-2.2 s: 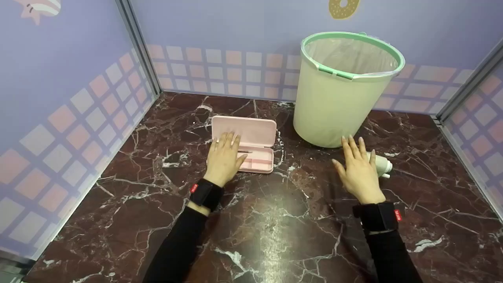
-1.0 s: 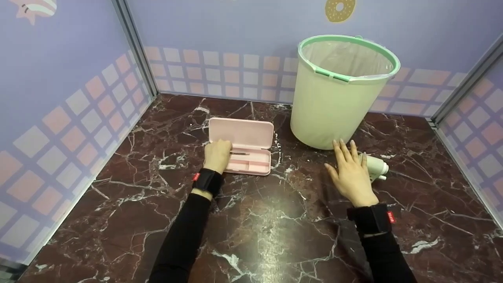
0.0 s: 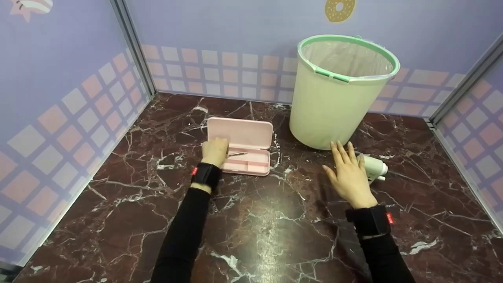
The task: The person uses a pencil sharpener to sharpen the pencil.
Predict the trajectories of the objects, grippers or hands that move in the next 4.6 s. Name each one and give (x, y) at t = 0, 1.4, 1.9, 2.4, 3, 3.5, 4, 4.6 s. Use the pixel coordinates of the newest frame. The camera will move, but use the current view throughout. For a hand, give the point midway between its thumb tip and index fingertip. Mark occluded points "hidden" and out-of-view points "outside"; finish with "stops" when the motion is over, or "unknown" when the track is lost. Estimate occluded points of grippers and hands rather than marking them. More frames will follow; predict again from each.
thin purple pencil: (232, 156) (249, 156) (250, 157) (250, 158) (257, 167) (262, 170) (270, 173) (274, 174)
pale green hand-crank pencil sharpener: (373, 167) (373, 167) (365, 168) (360, 173) (332, 177) (311, 180) (300, 181) (299, 182)
left hand: (223, 151) (242, 153) (242, 156) (241, 158) (245, 165) (249, 165) (260, 169) (265, 171)

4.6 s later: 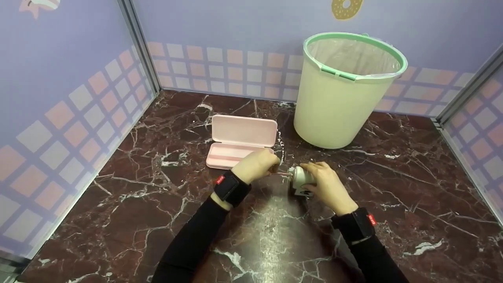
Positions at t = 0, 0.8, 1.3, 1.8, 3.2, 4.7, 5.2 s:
thin purple pencil: (278, 172) (280, 171) (283, 172) (289, 174) hidden (279, 172) (279, 172)
pale green hand-crank pencil sharpener: (303, 180) (303, 180) (303, 180) (304, 180) (307, 179) (313, 182) (313, 182)
left hand: (269, 169) (275, 165) (276, 166) (285, 168) (295, 171) (311, 175) (311, 176)
right hand: (299, 173) (299, 173) (298, 174) (299, 174) (310, 170) (321, 192) (323, 197)

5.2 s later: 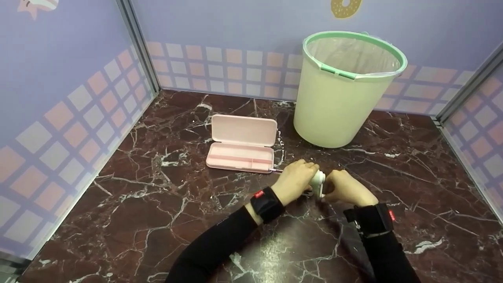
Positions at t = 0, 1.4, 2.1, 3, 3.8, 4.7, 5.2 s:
right hand: (323, 196) (326, 162) (323, 173) (324, 193) (324, 197) (325, 194) (325, 191)

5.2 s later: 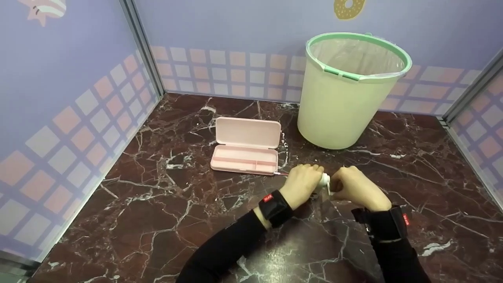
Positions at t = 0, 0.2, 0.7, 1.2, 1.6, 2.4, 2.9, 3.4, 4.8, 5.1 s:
right hand: (330, 193) (330, 189) (332, 180) (332, 173) (333, 167) (326, 166) (327, 172) (325, 181) (331, 197) (331, 196)

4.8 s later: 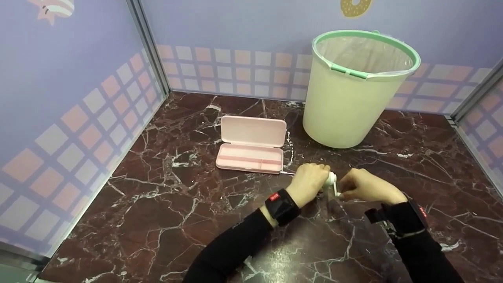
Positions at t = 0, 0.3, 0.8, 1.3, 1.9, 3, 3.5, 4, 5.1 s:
right hand: (337, 196) (337, 195) (338, 184) (338, 174) (336, 161) (334, 182) (333, 197) (336, 191) (338, 162)

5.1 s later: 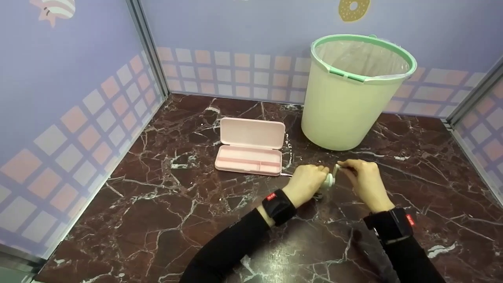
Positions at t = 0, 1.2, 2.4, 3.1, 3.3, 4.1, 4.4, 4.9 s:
right hand: (336, 164) (329, 178) (331, 197) (335, 190) (336, 185) (336, 167) (335, 164) (334, 162)

